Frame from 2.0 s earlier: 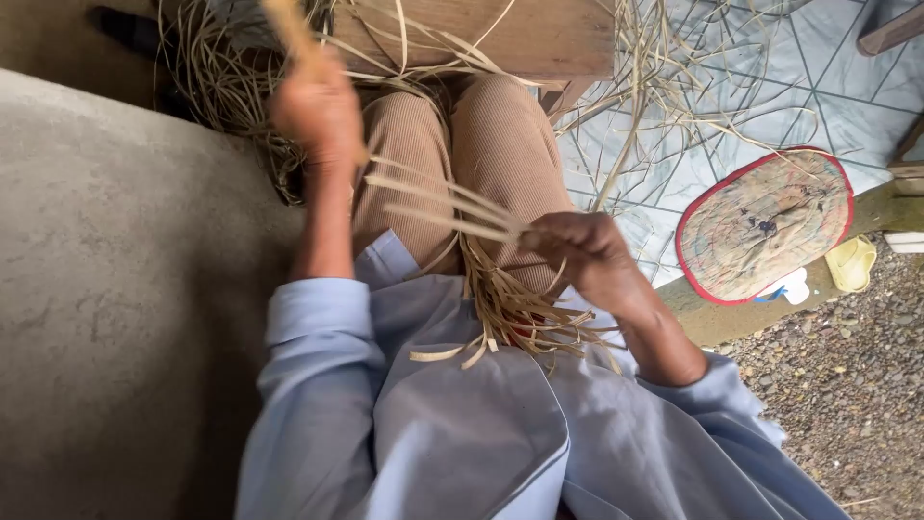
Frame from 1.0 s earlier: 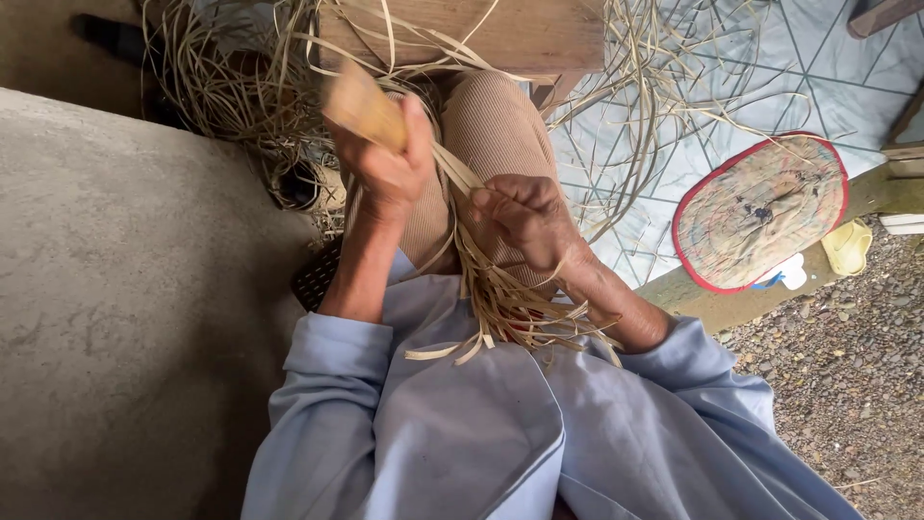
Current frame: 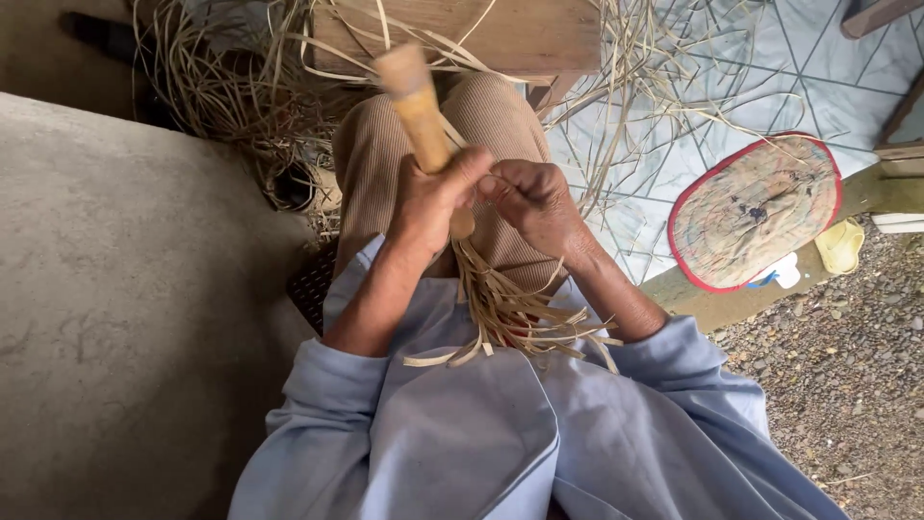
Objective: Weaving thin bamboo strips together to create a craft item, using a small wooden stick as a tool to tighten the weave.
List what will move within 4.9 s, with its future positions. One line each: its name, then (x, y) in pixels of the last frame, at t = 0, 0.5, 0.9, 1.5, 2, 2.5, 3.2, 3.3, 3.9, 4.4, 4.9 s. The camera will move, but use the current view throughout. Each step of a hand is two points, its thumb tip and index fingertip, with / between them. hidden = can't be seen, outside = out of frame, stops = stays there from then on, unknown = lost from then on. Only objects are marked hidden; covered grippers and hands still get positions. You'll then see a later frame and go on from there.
small wooden stick: (424, 133) (433, 58) (459, 17) (418, 71) stops
small bunch of thin bamboo strips: (469, 156) (491, 149) (538, 115) (434, 166) (440, 201) (472, 195) (467, 201) (471, 202) (493, 233) (488, 244) (485, 244)
left hand: (486, 154)/(477, 173) (466, 112)/(473, 112) (430, 63)/(438, 44) (476, 167)/(473, 169) (470, 197)/(471, 189) (410, 187)/(413, 185) (457, 212)/(455, 203) (457, 212)/(453, 206) (482, 257)/(483, 249) (484, 269)/(478, 262) (481, 269)/(476, 262)
right hand: (473, 182)/(477, 208) (505, 185)/(501, 212) (537, 161)/(524, 173) (485, 194)/(478, 174) (463, 216)/(460, 231) (482, 183)/(475, 196) (458, 223)/(454, 221) (470, 219)/(468, 218) (476, 255)/(476, 254) (477, 272)/(473, 258) (483, 268)/(476, 253)

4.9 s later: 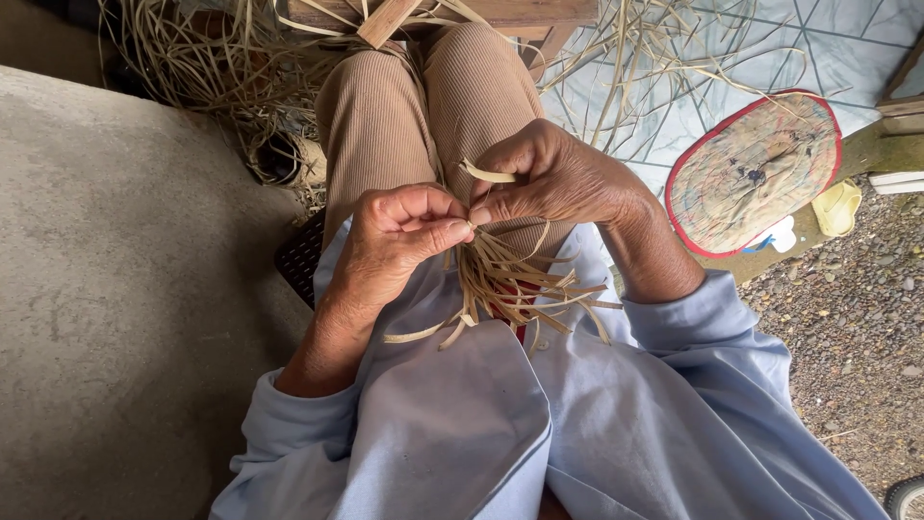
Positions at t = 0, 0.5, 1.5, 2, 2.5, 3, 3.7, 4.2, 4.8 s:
small bunch of thin bamboo strips: (478, 202) (478, 204) (477, 197) (476, 194) (475, 197) (478, 191) (471, 182) (481, 175) (479, 169)
left hand: (474, 229)/(469, 222) (476, 230)/(471, 223) (473, 218)/(470, 213) (472, 217)/(466, 213) (476, 222)/(471, 222) (467, 205)/(466, 207) (457, 198)/(455, 197) stops
right hand: (476, 227)/(468, 212) (466, 230)/(461, 213) (458, 225)/(455, 203) (462, 221)/(460, 202) (469, 225)/(464, 208) (465, 218)/(461, 202) (477, 188)/(479, 168) (463, 194)/(468, 173) (465, 182)/(462, 172)

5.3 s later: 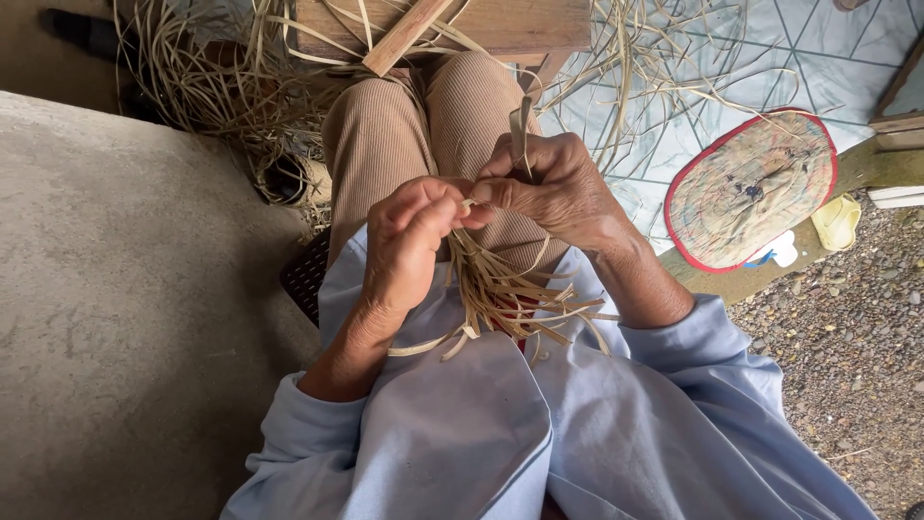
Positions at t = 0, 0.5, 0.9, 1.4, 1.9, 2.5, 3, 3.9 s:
small bunch of thin bamboo strips: (488, 188) (508, 186) (487, 183) (499, 183) (522, 183) (697, 95) (532, 142) (450, 240)
left hand: (453, 196)/(465, 207) (480, 232)/(473, 241) (481, 224)/(473, 232) (494, 220)/(496, 239) (514, 216)/(509, 213) (533, 208)/(530, 214) (400, 144)/(446, 179) (425, 97)/(424, 83)
right hand: (467, 196)/(472, 185) (498, 166)/(510, 162) (472, 196)/(479, 191) (477, 187)/(484, 182) (492, 176)/(505, 174) outside/(893, 94) (505, 128)/(499, 146) (460, 234)/(462, 235)

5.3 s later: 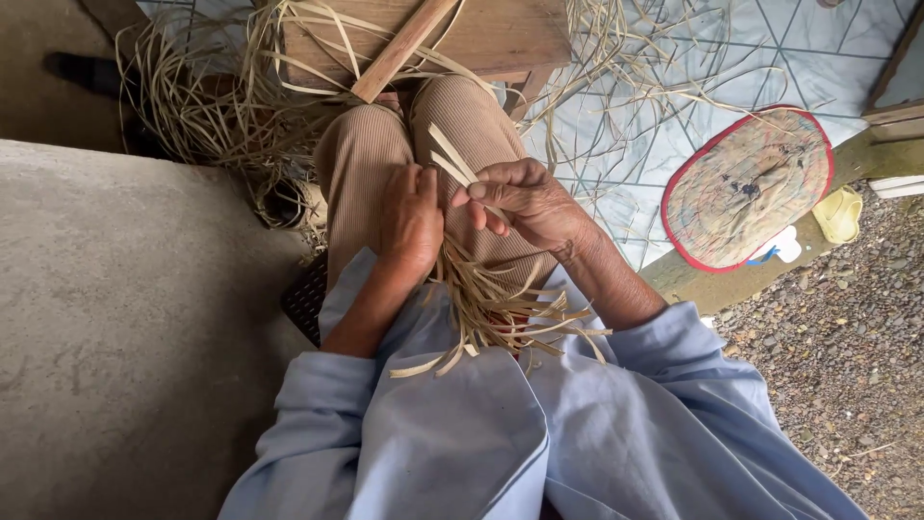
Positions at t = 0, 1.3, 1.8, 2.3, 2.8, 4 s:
small bunch of thin bamboo strips: (459, 168) (475, 211) (475, 226) (473, 226) (472, 226) (464, 219)
left hand: (438, 214)/(432, 179) (452, 224)/(457, 225) (463, 252)/(465, 243) (462, 248)/(460, 236) (460, 248)/(460, 237) (456, 241)/(451, 231)
right hand: (468, 189)/(458, 197) (463, 229)/(460, 215) (472, 244)/(468, 223) (468, 239)/(465, 218) (466, 241)/(463, 221) (445, 233)/(446, 218)

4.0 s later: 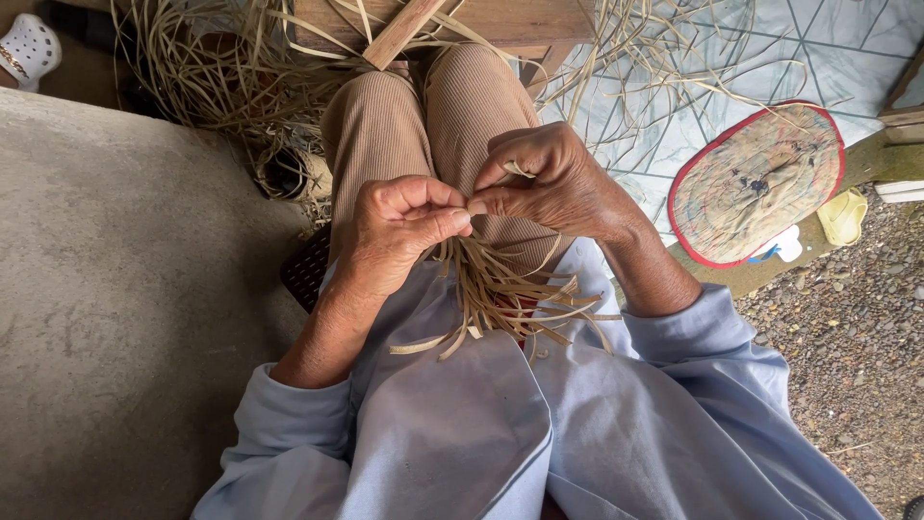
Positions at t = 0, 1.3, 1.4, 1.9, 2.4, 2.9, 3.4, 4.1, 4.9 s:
left hand: (471, 219)/(466, 209) (472, 214)/(473, 206) (473, 213)/(472, 207) (471, 212)/(468, 208) (466, 211)/(470, 213) (466, 203)/(468, 204) (469, 210)/(474, 210) (471, 208)/(471, 207) (476, 211)/(483, 217)
right hand: (462, 210)/(465, 194) (465, 211)/(464, 191) (465, 209)/(464, 189) (460, 208)/(464, 194) (462, 211)/(467, 195) (459, 200)/(467, 191) (463, 213)/(471, 196) (466, 208)/(473, 193) (477, 209)/(484, 194)

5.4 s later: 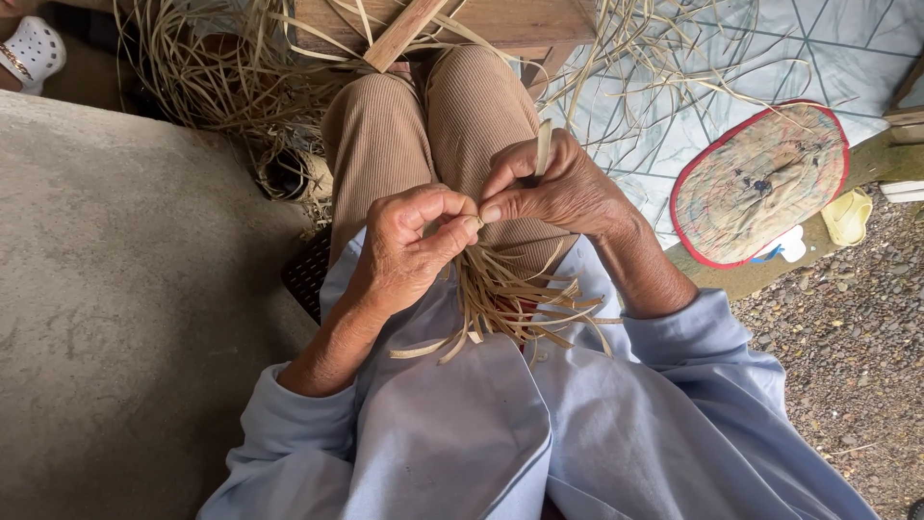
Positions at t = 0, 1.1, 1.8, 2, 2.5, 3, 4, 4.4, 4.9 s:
small bunch of thin bamboo strips: (488, 208) (477, 190) (481, 189) (482, 188) (495, 179) (492, 175) (492, 170) (500, 171) (523, 150)
left hand: (480, 218)/(477, 227) (461, 204)/(462, 202) (461, 200)/(465, 198) (460, 199)/(463, 201) (471, 188)/(476, 204) (472, 189)/(480, 196) (467, 205)/(469, 214) (466, 199)/(469, 210) (474, 203)/(470, 212)
right hand: (475, 224)/(478, 206) (466, 208)/(467, 190) (471, 196)/(476, 191) (473, 201)/(479, 190) (481, 189)/(484, 182) (495, 178)/(483, 164) (534, 174)/(519, 152) (486, 173)/(500, 181) (535, 128)/(547, 140)

